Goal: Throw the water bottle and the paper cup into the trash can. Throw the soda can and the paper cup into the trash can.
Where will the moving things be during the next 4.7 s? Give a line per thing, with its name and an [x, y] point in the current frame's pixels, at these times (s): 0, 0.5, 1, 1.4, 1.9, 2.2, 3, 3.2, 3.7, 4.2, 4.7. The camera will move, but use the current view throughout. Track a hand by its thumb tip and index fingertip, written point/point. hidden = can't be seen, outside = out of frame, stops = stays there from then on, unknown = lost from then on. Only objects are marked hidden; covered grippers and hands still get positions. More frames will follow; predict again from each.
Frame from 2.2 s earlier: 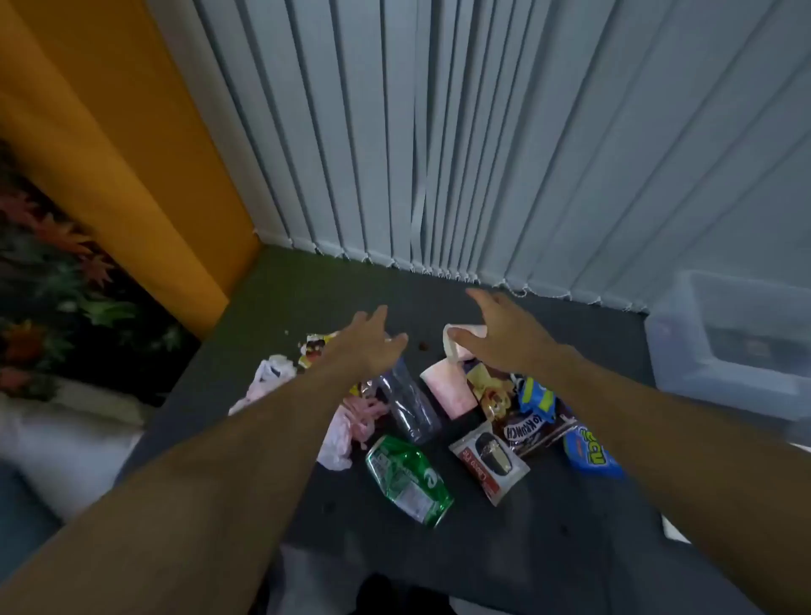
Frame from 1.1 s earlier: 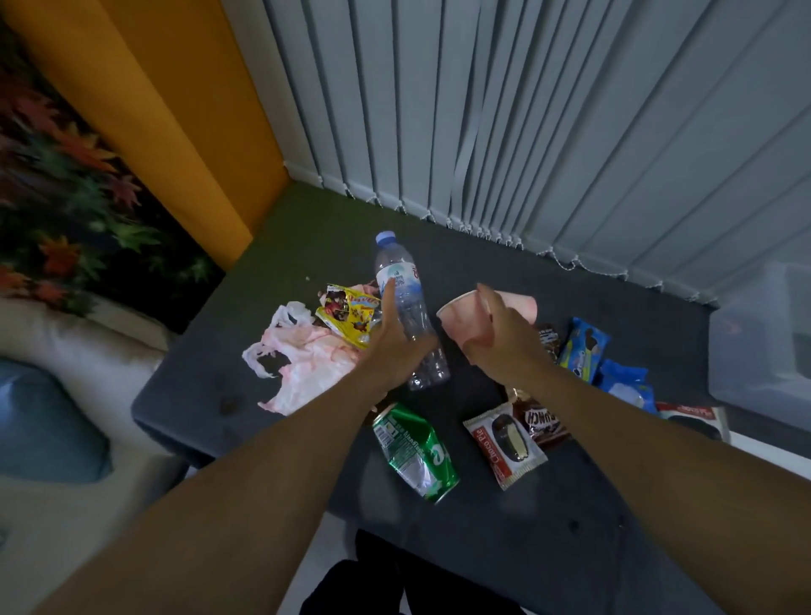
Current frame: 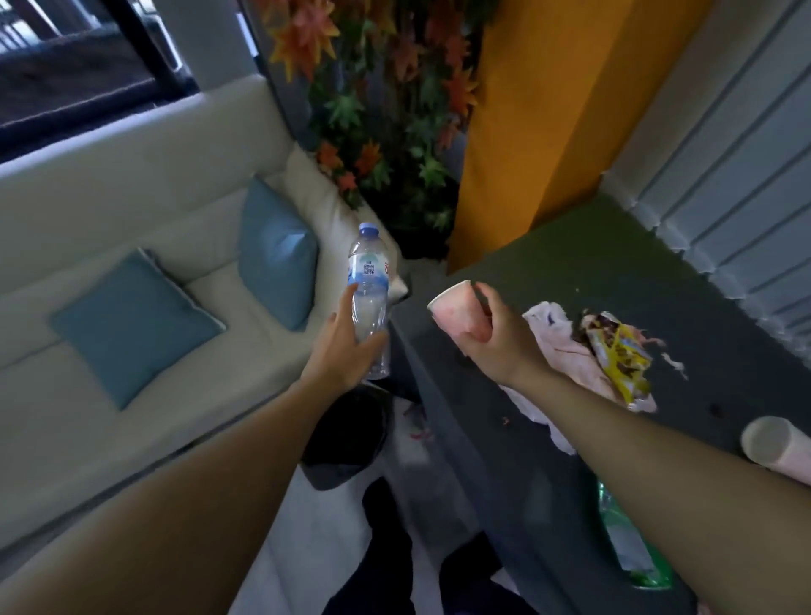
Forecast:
clear plastic water bottle: [369, 294] [307, 382] [318, 433] [328, 427] [337, 431] [337, 431] [337, 431] [337, 431] hidden hidden hidden
pink paper cup: [459, 312] [382, 365] [384, 410] [363, 425] [359, 434] stops
crushed green soda can: [631, 543] [631, 543] [631, 543] [631, 543] [631, 543] [631, 543] [631, 543] [631, 543] [631, 543] [631, 543] [628, 527]
left hand: [383, 333]/[355, 283] [306, 398]/[283, 367] [306, 431]/[296, 410] [312, 424]/[300, 412] [300, 388]/[290, 371] [288, 354]/[277, 332] [393, 297]/[383, 261] [459, 300]/[443, 258] [633, 341]/[620, 294] [704, 424]/[694, 376] [649, 499]/[642, 454]
right hand: [458, 332]/[474, 284] [359, 375]/[370, 337] [353, 412]/[363, 387] [338, 412]/[355, 386] [332, 384]/[350, 362] [318, 353]/[338, 329] [441, 310]/[468, 281] [510, 321]/[535, 294] [684, 376]/[710, 351] [768, 448]/outside [754, 447]/[808, 430]

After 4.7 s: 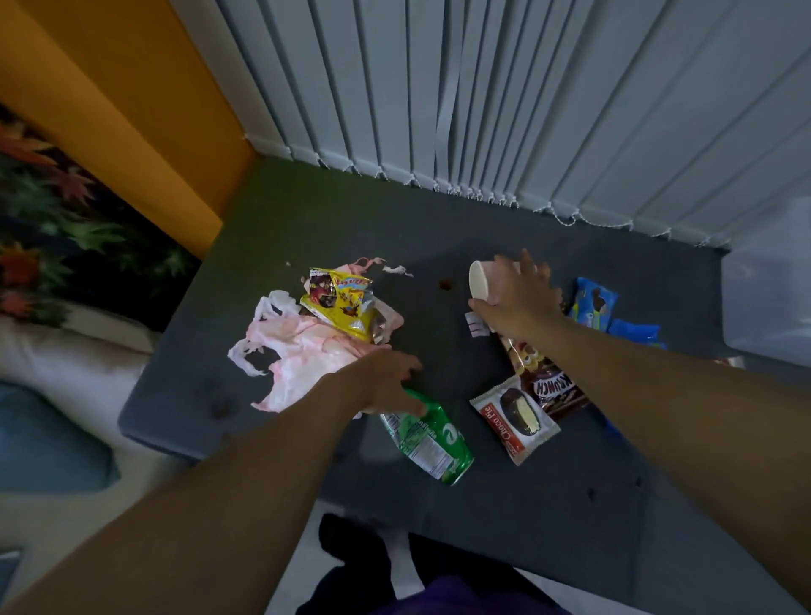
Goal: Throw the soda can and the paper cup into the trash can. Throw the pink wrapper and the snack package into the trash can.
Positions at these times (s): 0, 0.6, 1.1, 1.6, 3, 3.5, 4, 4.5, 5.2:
pink paper cup: [490, 280] [473, 270] [399, 250] [274, 303] [218, 466] [259, 484] [262, 501] stops
crushed green soda can: [428, 439] [437, 394] [342, 353] [174, 390] [102, 569] [149, 554] hidden hidden hidden
left hand: [426, 406]/[415, 365] [419, 381]/[411, 359] [315, 351]/[297, 348] [155, 413]/[142, 419] [81, 596]/[68, 612] [137, 568]/[130, 584] [126, 572]/[115, 561] [43, 569]/[29, 546] outside
right hand: [473, 298]/[497, 255] [462, 289]/[480, 251] [379, 280]/[396, 232] [227, 351]/[244, 292] [116, 548]/[121, 499] [159, 549]/[173, 500] [144, 548]/[160, 498] [66, 554]/[87, 492] [40, 443]/[74, 368]

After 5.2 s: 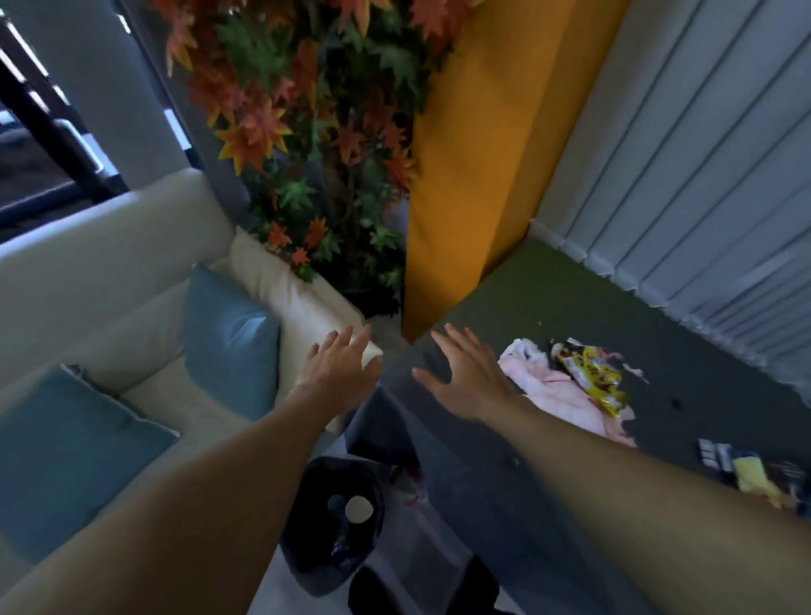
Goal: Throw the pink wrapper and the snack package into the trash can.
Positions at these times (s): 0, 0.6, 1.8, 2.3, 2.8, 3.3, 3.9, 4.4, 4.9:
crumpled pink plastic wrapper: [558, 396] [558, 396] [576, 405] [587, 408] [579, 386] [545, 413] [555, 406] [565, 360] [526, 356]
yellow snack package: [593, 375] [593, 375] [640, 349] [662, 385] [655, 373] [640, 376] [642, 382] [646, 351] [605, 342]
left hand: [379, 353]/[366, 322] [530, 353]/[512, 313] [576, 398]/[567, 372] [577, 429]/[609, 388] [576, 388]/[585, 360] [556, 463]/[543, 402] [549, 409]/[555, 379] [564, 368]/[563, 336] [524, 366]/[516, 338]
right hand: [416, 365]/[435, 327] [571, 367]/[588, 333] [661, 375]/[661, 367] [679, 411]/[677, 400] [674, 398]/[674, 388] [660, 397]/[659, 389] [662, 403]/[663, 396] [670, 379]/[669, 371] [633, 370]/[631, 364]

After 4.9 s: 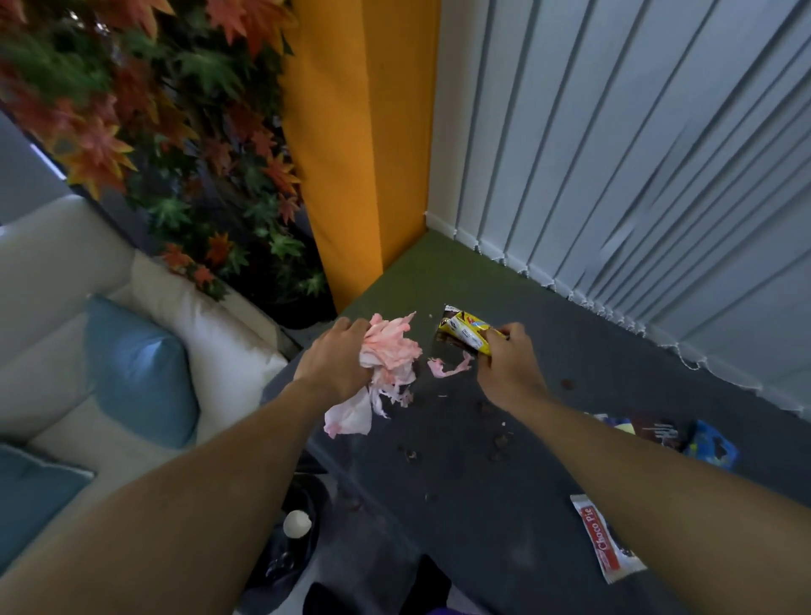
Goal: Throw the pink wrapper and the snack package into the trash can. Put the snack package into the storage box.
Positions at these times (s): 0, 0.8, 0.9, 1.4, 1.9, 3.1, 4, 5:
crumpled pink plastic wrapper: [385, 355] [225, 424] [206, 439] [177, 485] [212, 512] [244, 530] [241, 556] [241, 556]
yellow snack package: [465, 330] [306, 365] [285, 374] [235, 429] [263, 472] [274, 511] [272, 522] [272, 522]
left hand: [374, 367]/[365, 339] [200, 439]/[185, 422] [175, 457]/[158, 443] [146, 501]/[128, 491] [184, 524]/[172, 523] [222, 532]/[210, 529] [190, 507]/[178, 494] [241, 372]/[228, 342]
right hand: [487, 355]/[488, 349] [306, 383]/[308, 372] [282, 394]/[284, 383] [223, 447]/[223, 433] [249, 489]/[250, 480] [254, 523]/[260, 504] [218, 494]/[239, 468] [280, 361]/[306, 332]

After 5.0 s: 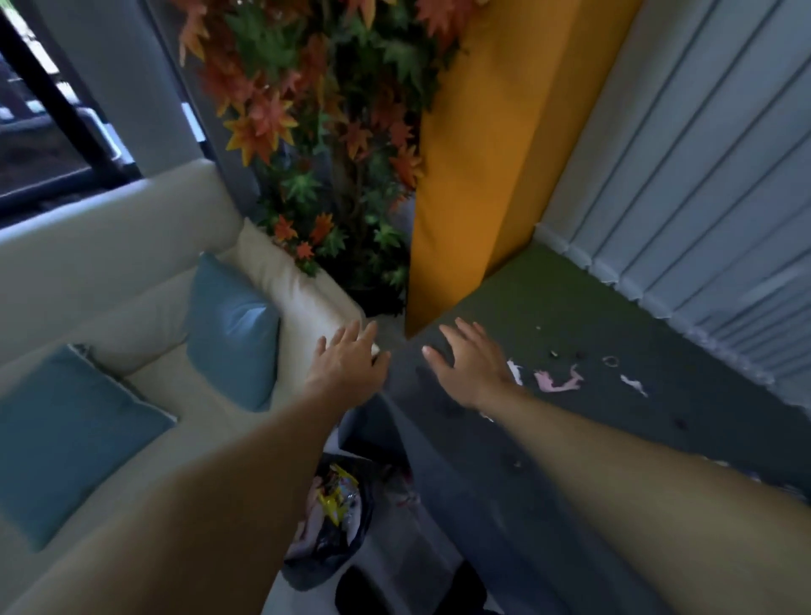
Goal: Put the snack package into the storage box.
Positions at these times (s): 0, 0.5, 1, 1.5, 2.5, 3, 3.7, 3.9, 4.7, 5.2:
left hand: [387, 348]/[372, 317] [509, 391]/[501, 339] [520, 406]/[529, 372] [554, 417]/[560, 387] [706, 484]/[721, 446] [703, 527]/[713, 491] [733, 509]/[738, 477] [755, 502]/[750, 477] outside outside
right hand: [428, 345]/[444, 322] [581, 375]/[593, 360] [626, 402]/[636, 389] [675, 417]/[685, 406] outside outside outside outside outside outside

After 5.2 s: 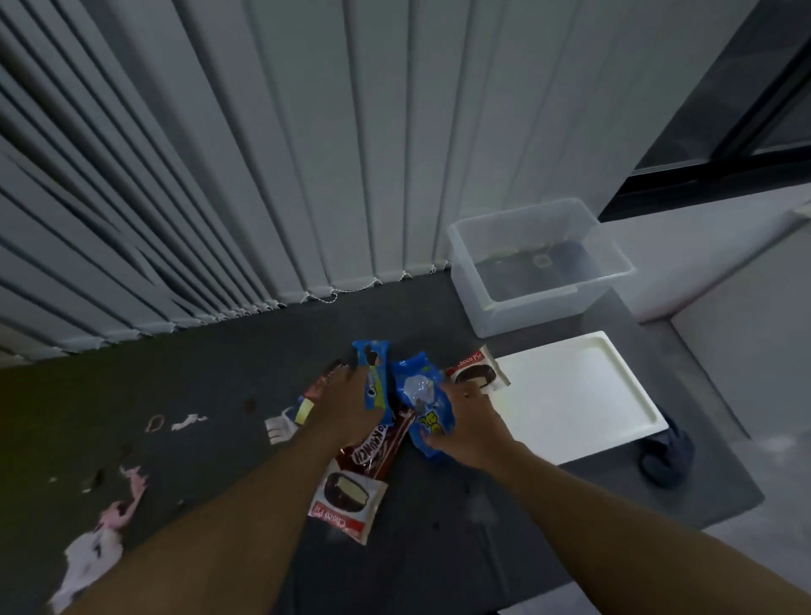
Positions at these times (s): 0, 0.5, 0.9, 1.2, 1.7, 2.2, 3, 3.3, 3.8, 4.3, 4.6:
narrow blue and yellow cookie pack: [374, 375] [375, 370] [371, 353] [392, 314] [447, 257] [490, 239] [533, 238] [527, 267] [537, 271] [549, 260] [549, 260]
wide blue snack bag: [423, 398] [419, 392] [433, 372] [465, 322] [566, 233] [559, 250] [587, 248] stops
left hand: [383, 408]/[363, 369] [390, 407]/[377, 362] [383, 384]/[367, 337] [405, 348]/[394, 298] [464, 289]/[443, 241] [506, 256]/[473, 220] [545, 257]/[516, 223] [535, 287]/[516, 277] [552, 276]/[526, 278] [510, 262]/[494, 233] [488, 278]/[468, 247]
right hand: [423, 435]/[441, 380] [416, 439]/[432, 373] [436, 403]/[444, 346] [466, 356]/[480, 304] [560, 258]/[575, 217] [551, 268]/[551, 252] [575, 245]/[590, 211] [577, 244]/[585, 218] [576, 246]/[581, 221] [566, 244]/[570, 219] [535, 261]/[534, 236]

